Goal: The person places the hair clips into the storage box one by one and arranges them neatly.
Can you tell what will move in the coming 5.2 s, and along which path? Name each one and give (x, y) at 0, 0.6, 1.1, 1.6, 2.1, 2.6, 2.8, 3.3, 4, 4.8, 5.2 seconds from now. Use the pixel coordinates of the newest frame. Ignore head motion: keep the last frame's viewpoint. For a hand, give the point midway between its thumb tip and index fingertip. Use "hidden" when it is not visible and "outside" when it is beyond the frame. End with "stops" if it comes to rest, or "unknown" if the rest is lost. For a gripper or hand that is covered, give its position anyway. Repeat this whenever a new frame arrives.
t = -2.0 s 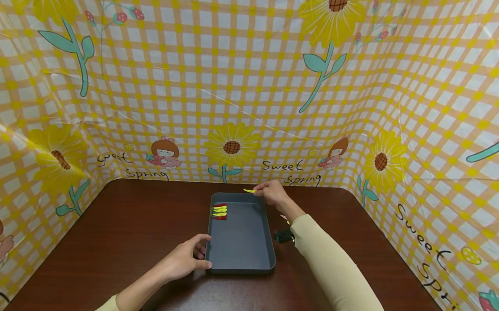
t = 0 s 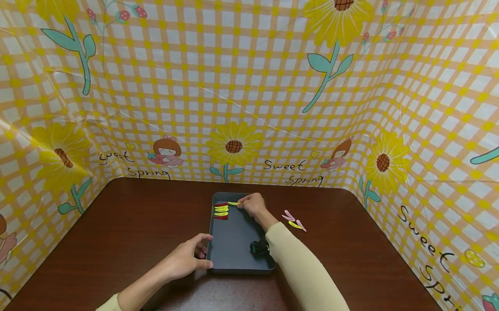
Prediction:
right hand: (251, 203) (252, 204) (252, 205) (253, 203) (256, 199) (260, 196) (265, 196) (279, 197) (296, 201) (305, 205) (309, 209)

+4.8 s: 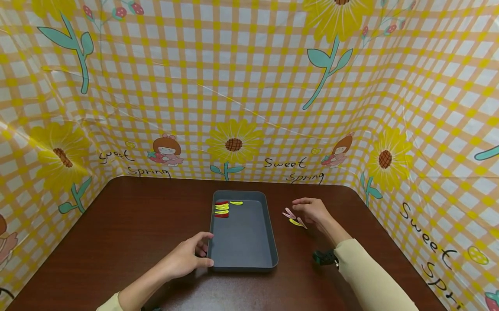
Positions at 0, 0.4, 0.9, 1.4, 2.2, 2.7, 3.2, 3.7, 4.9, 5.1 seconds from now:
pink hair clip: (302, 223) (302, 223) (302, 223) (302, 222) (302, 221) (305, 217) (305, 217) (305, 218) (304, 215) (302, 212)
right hand: (306, 203) (309, 207) (310, 212) (309, 215) (312, 215) (321, 217) (320, 218) (321, 219) (320, 215) (318, 212)

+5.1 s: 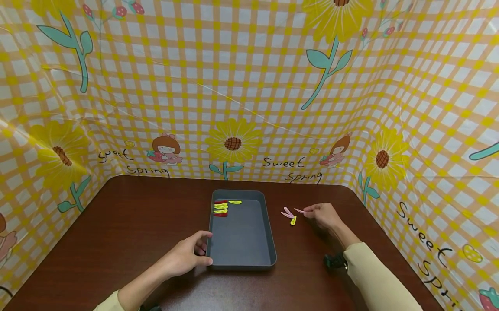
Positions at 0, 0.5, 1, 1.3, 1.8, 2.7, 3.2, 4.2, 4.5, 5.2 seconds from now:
pink hair clip: (300, 211) (291, 203) (284, 199) (279, 196) (270, 193) (250, 195) (240, 195) (234, 202) stops
right hand: (316, 211) (307, 203) (300, 199) (295, 197) (286, 194) (266, 194) (257, 196) (251, 202) stops

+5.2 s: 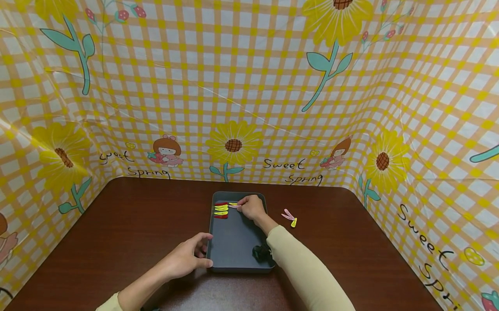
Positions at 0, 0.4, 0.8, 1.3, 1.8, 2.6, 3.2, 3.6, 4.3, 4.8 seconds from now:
right hand: (251, 206) (251, 206) (251, 206) (253, 205) (258, 200) (274, 197) (285, 198) (292, 201) (302, 211) (305, 218)

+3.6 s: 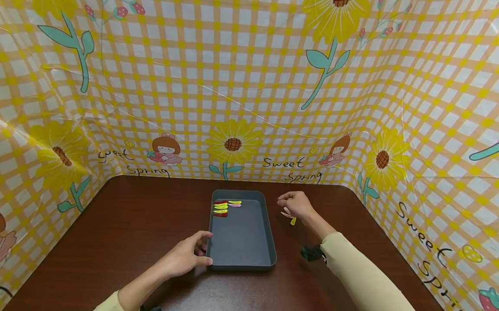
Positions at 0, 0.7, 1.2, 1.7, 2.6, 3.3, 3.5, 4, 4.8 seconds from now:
right hand: (291, 200) (301, 209) (305, 216) (307, 220) (304, 219) (305, 221) stops

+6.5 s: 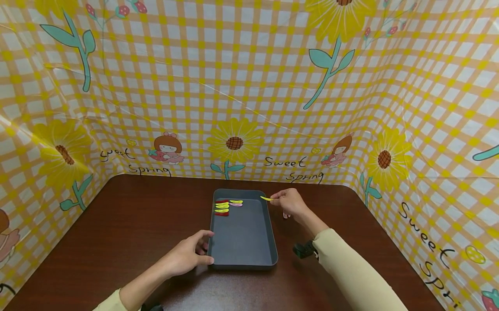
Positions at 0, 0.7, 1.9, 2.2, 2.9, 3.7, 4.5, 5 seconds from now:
yellow hair clip: (267, 199) (253, 196) (238, 203) (236, 203) stops
right hand: (284, 199) (270, 196) (256, 202) stops

